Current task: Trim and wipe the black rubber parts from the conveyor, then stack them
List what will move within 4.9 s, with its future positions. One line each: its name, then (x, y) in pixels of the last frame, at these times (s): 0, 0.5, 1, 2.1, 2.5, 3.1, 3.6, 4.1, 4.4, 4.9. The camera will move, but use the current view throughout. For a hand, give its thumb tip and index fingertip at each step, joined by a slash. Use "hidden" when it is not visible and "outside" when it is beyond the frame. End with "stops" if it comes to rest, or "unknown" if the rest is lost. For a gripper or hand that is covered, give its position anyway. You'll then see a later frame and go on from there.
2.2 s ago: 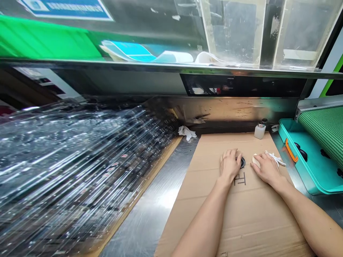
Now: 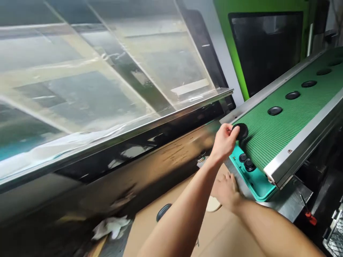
black oval rubber part: (241, 131) (179, 217) (181, 211) (179, 211) (178, 213) (189, 212) (186, 213) (189, 215) (189, 213) (184, 214)
small white wiping cloth: (229, 186) (229, 186) (221, 187) (200, 154) (185, 200) (190, 207) (187, 220) (196, 216) (192, 222) (194, 200)
left hand: (238, 128)/(233, 132) (184, 217)/(180, 208) (171, 211)/(181, 201) (168, 212)/(179, 199) (170, 210)/(175, 204) (182, 208)/(189, 199) (184, 209)/(187, 205) (183, 210)/(189, 206) (184, 210)/(189, 204) (175, 212)/(182, 201)
right hand: (214, 190)/(217, 185) (199, 214)/(209, 202) (220, 189)/(222, 185) (202, 152)/(201, 151) (180, 201)/(184, 197) (189, 211)/(190, 210) (189, 219)/(187, 219) (195, 214)/(195, 213) (191, 217)/(190, 217) (191, 201)/(193, 199)

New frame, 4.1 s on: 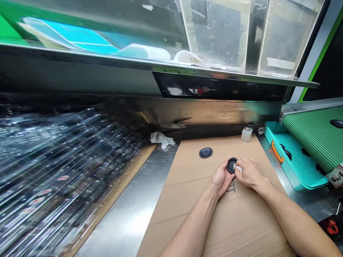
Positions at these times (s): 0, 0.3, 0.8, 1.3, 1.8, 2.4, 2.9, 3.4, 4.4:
small white wiping cloth: (237, 168) (235, 171) (244, 156) (240, 164) (240, 165) (241, 164) (241, 164) (242, 165) (235, 165)
left hand: (228, 159)/(235, 158) (229, 159)/(235, 157) (223, 157)/(229, 152) (224, 156)/(237, 166) (231, 155)/(240, 172) (233, 157)/(241, 174) (234, 157)/(241, 174) (234, 157)/(241, 175) (222, 154)/(235, 165)
right hand: (236, 167)/(235, 166) (234, 167)/(232, 167) (241, 155)/(240, 155) (235, 163)/(233, 164) (238, 164)/(238, 167) (238, 164)/(237, 166) (238, 163)/(237, 166) (238, 164)/(237, 167) (233, 162)/(234, 162)

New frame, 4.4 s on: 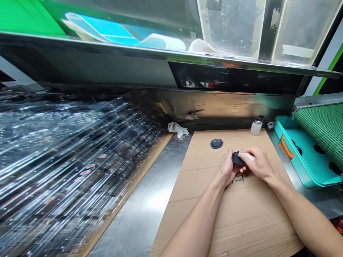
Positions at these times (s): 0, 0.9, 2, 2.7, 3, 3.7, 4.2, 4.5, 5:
cream half-round sponge: hidden (268, 162) (268, 162) (268, 162) (257, 158) (236, 159) (252, 145) (244, 161) (245, 156)
small white wiping cloth: (247, 156) (243, 154) (244, 158) (256, 156) (279, 160) stops
left hand: (232, 146)/(245, 157) (233, 148)/(239, 160) (233, 148)/(243, 160) (230, 147)/(241, 153) (230, 145)/(240, 149) stops
right hand: (243, 155)/(244, 155) (243, 153)/(240, 155) (243, 159)/(242, 163) (256, 158)/(254, 163) (256, 160)/(255, 152) (237, 161)/(235, 153) (249, 151)/(249, 141) (240, 168)/(237, 156) (243, 163)/(239, 155)

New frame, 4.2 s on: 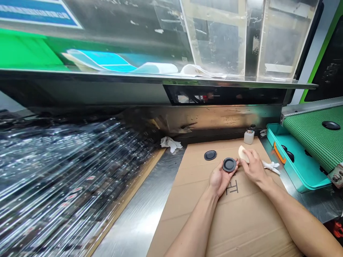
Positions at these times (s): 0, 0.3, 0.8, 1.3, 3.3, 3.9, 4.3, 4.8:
black oval rubber part: (229, 165) (229, 164) (230, 165) (228, 165) hidden (193, 207) stops
black oval rubber part: (331, 125) (331, 125) (331, 125) (331, 125) (331, 125) (246, 154) (229, 163) (231, 164)
cream half-round sponge: (243, 154) (236, 171) (236, 166) (245, 159) hidden (242, 162) (244, 155) (236, 159)
left hand: (223, 160)/(231, 158) (226, 159)/(233, 158) (227, 159)/(233, 158) (223, 159)/(230, 159) (317, 125)/(307, 119) (248, 153)/(244, 148) (227, 157)/(228, 157) (230, 158)/(236, 156)
right hand: (242, 160)/(241, 150) (233, 178)/(230, 166) (236, 173)/(232, 164) (243, 164)/(244, 153) unknown

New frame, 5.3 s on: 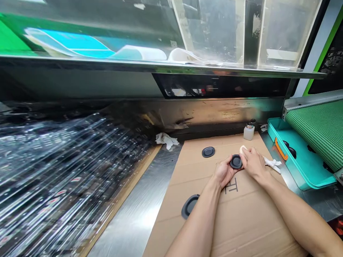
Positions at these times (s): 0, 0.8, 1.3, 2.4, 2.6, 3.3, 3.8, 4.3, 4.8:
cream half-round sponge: (243, 151) (234, 167) (238, 155) (237, 159) (238, 157) (259, 162) stops
small white wiping cloth: (273, 164) (273, 164) (273, 164) (273, 164) (273, 164) (269, 162) (244, 160) (238, 161) (238, 162)
left hand: (233, 155)/(239, 154) (233, 153)/(239, 153) (233, 154)/(239, 152) (230, 155)/(237, 151) (229, 155)/(238, 152) (224, 154)/(232, 149) (228, 154)/(235, 150) (229, 153)/(236, 151) (231, 154)/(238, 152)
right hand: (241, 158)/(242, 152) (237, 161)/(236, 162) (240, 156)/(240, 151) (239, 158)/(241, 156) (238, 160)/(240, 158) (270, 164)/(269, 161) (243, 162)/(239, 158) (237, 164)/(235, 162) (238, 163)/(235, 163)

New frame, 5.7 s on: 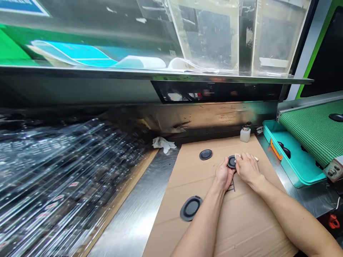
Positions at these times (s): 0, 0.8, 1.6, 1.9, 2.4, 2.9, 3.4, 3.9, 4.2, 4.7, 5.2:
black oval rubber part: (232, 162) (232, 160) (229, 160) (230, 160) (235, 158) (240, 157) (235, 158) (234, 158) (235, 157) (235, 158) (231, 168)
small white wiping cloth: (237, 158) (237, 162) (234, 163) (255, 145) (256, 148) stops
left hand: (228, 156)/(234, 156) (227, 156)/(233, 153) (225, 156)/(232, 153) (224, 156)/(231, 153) (233, 156)/(230, 151) (247, 165)/(228, 152) (244, 165)/(221, 153) (244, 165)/(225, 151) (244, 164)/(225, 150) (244, 165)/(226, 151) (238, 164)/(233, 155)
right hand: (237, 160)/(236, 156) (237, 163)/(234, 161) (235, 162)/(232, 163) (256, 143)/(253, 144) (257, 147)/(255, 148) stops

